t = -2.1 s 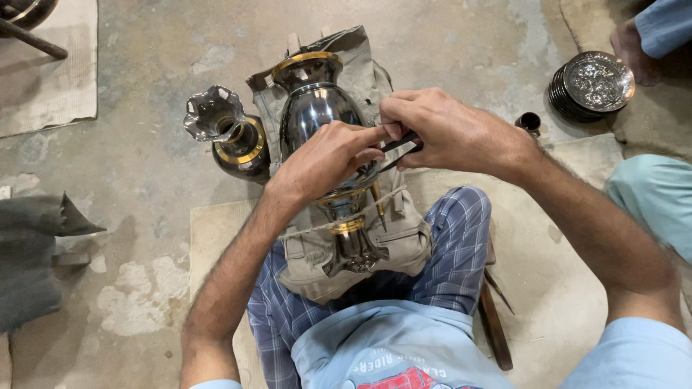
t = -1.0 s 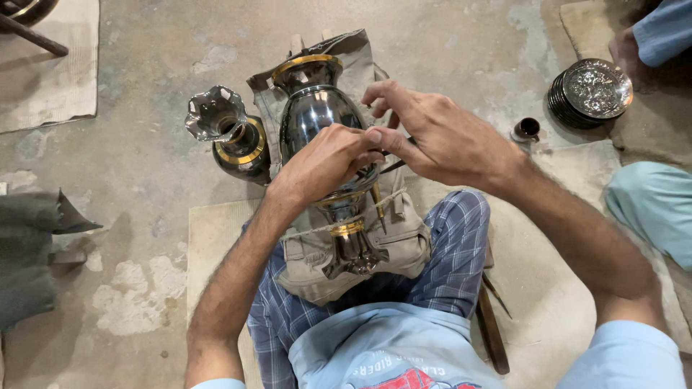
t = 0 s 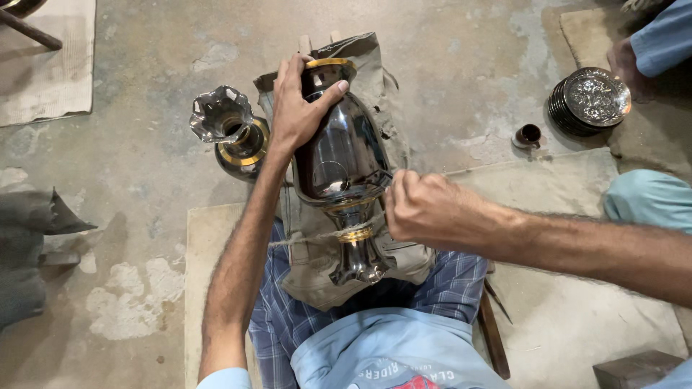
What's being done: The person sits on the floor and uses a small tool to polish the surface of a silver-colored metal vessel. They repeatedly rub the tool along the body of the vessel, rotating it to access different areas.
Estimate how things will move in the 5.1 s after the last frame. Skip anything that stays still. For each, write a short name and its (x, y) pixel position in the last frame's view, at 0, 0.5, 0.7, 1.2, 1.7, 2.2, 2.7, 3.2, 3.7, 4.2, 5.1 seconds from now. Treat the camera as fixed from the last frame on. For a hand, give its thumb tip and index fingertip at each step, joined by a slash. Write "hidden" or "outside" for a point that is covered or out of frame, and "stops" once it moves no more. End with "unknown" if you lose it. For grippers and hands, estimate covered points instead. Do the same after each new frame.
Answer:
black two-pronged metal divider tool: (387, 176) (396, 155) (393, 153) (393, 162) (408, 162) (405, 153) (405, 153) (407, 155) (398, 170) (390, 176) (397, 147)
left hand: (345, 84)/(316, 66) (339, 78)/(318, 66) (337, 77)/(316, 67) (331, 77)/(314, 68) (372, 154)/(377, 142) (392, 165)/(396, 151) (391, 163)/(397, 148) (392, 165)/(399, 147) (387, 166)/(392, 149) (336, 79)/(319, 61) (343, 76)/(321, 77)
right hand: (410, 189)/(413, 180) (397, 162)/(383, 159) (398, 156)/(389, 150) (400, 162)/(392, 155) (404, 174)/(399, 168) (398, 164)/(413, 129) (402, 166)/(412, 128) (403, 164)/(411, 132) (401, 153)/(408, 133) (421, 190)/(411, 181) (397, 159)/(389, 152)

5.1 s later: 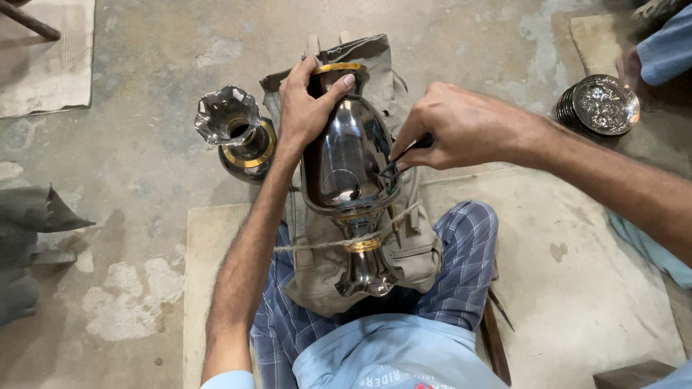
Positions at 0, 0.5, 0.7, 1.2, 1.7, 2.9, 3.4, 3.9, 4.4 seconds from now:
black two-pronged metal divider tool: (407, 153) (419, 164) (411, 167) (426, 169) (408, 195) (424, 163) (403, 116) (381, 113) (414, 140)
left hand: (352, 78)/(328, 78) (348, 76)/(327, 75) (348, 76)/(330, 71) (345, 78)/(330, 72) (342, 78)/(326, 70) (329, 74)/(292, 49) (311, 137)/(301, 118) (285, 148)/(298, 128) (288, 147)/(291, 136)
right hand: (406, 166)/(398, 158) (420, 159)/(424, 154) (425, 181)/(401, 163) (420, 190)/(411, 168) (408, 183)/(409, 195) (413, 177)/(414, 152) (404, 100)/(392, 80) (386, 112)/(380, 93) (418, 150)/(400, 129)

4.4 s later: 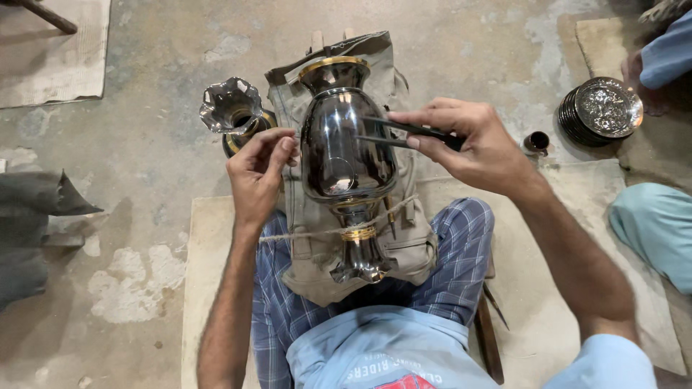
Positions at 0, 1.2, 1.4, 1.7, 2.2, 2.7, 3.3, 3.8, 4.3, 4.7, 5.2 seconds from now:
black two-pronged metal divider tool: (411, 134) (361, 174) (355, 177) (361, 176) (369, 169) (369, 170) (370, 170) (369, 160) (383, 165) stops
left hand: (289, 138)/(292, 128) (342, 174)/(349, 145) (344, 185)/(348, 159) (347, 178)/(350, 143) (354, 175)/(356, 146) (352, 176)/(355, 147) (353, 176)/(357, 149) (356, 169)/(366, 145) (369, 180)/(376, 159) (362, 176)/(376, 156) (364, 175)/(377, 156)
right hand: (415, 144)/(397, 123) (363, 163)/(349, 153) (373, 163)/(349, 161) (373, 163)/(364, 162) (383, 158)/(368, 165) (386, 159)/(374, 166) (384, 157)/(365, 163) (388, 171)/(369, 160) (400, 159)/(396, 152) (394, 170)/(400, 160) (391, 171)/(401, 163)

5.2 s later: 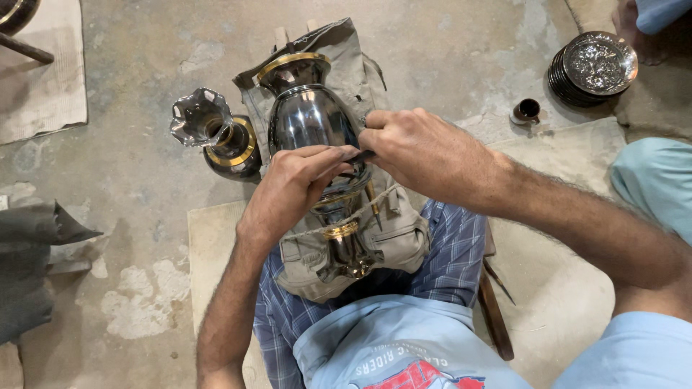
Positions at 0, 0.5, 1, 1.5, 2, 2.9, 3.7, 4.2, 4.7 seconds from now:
black two-pronged metal divider tool: (363, 157) (363, 158) (383, 166) (385, 172) (385, 173) (394, 144) (376, 167) (372, 169) (392, 139)
left hand: (344, 170)/(354, 149) (343, 169)/(354, 148) (347, 166)/(355, 149) (366, 169)/(375, 157) (366, 170)/(375, 158) (372, 161)/(374, 139) (309, 69)/(293, 67) (309, 68)/(294, 73) (309, 67)/(293, 74)
right hand: (370, 162)/(380, 153) (370, 164)/(379, 153) (390, 185)/(384, 175) (393, 195)/(390, 184) (392, 196)/(395, 184) unknown

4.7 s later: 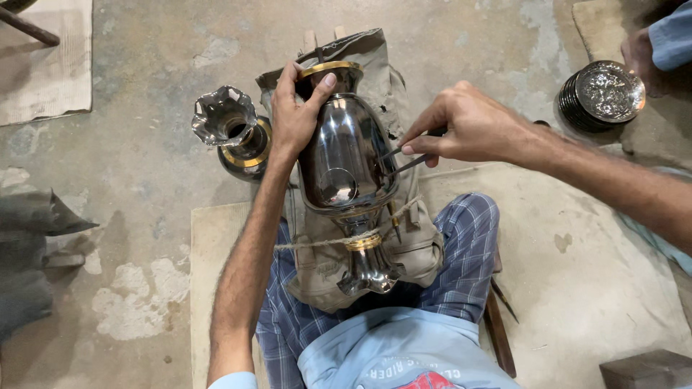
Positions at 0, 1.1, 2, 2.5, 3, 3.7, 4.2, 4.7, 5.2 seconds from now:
black two-pronged metal divider tool: (412, 151) (420, 175) (411, 166) (411, 163) (408, 117) (383, 118) (416, 138) (351, 176) (342, 174)
left hand: (335, 73)/(315, 79) (332, 74)/(314, 79) (331, 74)/(314, 77) (324, 66)/(300, 58) (299, 130)/(295, 111) (289, 139)/(301, 132) (291, 146)/(293, 131) (340, 181)/(344, 155) (331, 180)/(335, 158)
right hand: (414, 150)/(412, 145) (415, 186)/(415, 178) (410, 167)/(412, 154) (411, 166)/(402, 147) (409, 93)/(394, 80) (390, 114)/(382, 98) (419, 144)/(402, 126) (348, 177)/(335, 162) (347, 169)/(336, 164)

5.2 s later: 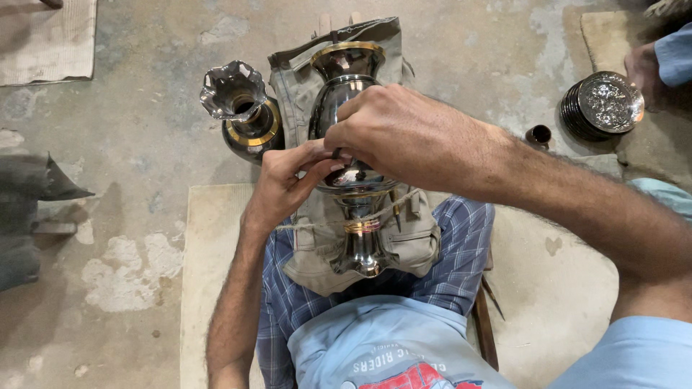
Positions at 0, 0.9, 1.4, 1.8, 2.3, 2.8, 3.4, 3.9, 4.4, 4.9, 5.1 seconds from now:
black two-pronged metal divider tool: (348, 158) hidden hidden hidden hidden hidden (372, 164) (374, 163) (372, 166) (391, 173) (391, 177)
left hand: (335, 164)/(340, 143) (330, 170)/(329, 141) (343, 163)/(345, 138) (344, 165)/(346, 141) (343, 162)/(345, 144) (354, 174)/(358, 151) (365, 170)/(367, 154) (364, 170)/(365, 154) (361, 171)/(367, 154) (369, 168)/(381, 149) (378, 175)/(389, 155)
right hand: (354, 153)/(342, 147) (363, 166)/(353, 163) (378, 152)/(359, 155) (380, 151)/(367, 159) (382, 177)/(369, 160) (396, 175)/(372, 147) (410, 162)/(392, 147) (410, 164)/(394, 149) (405, 166)/(393, 153) (415, 194)/(401, 181) (415, 202)/(403, 187)

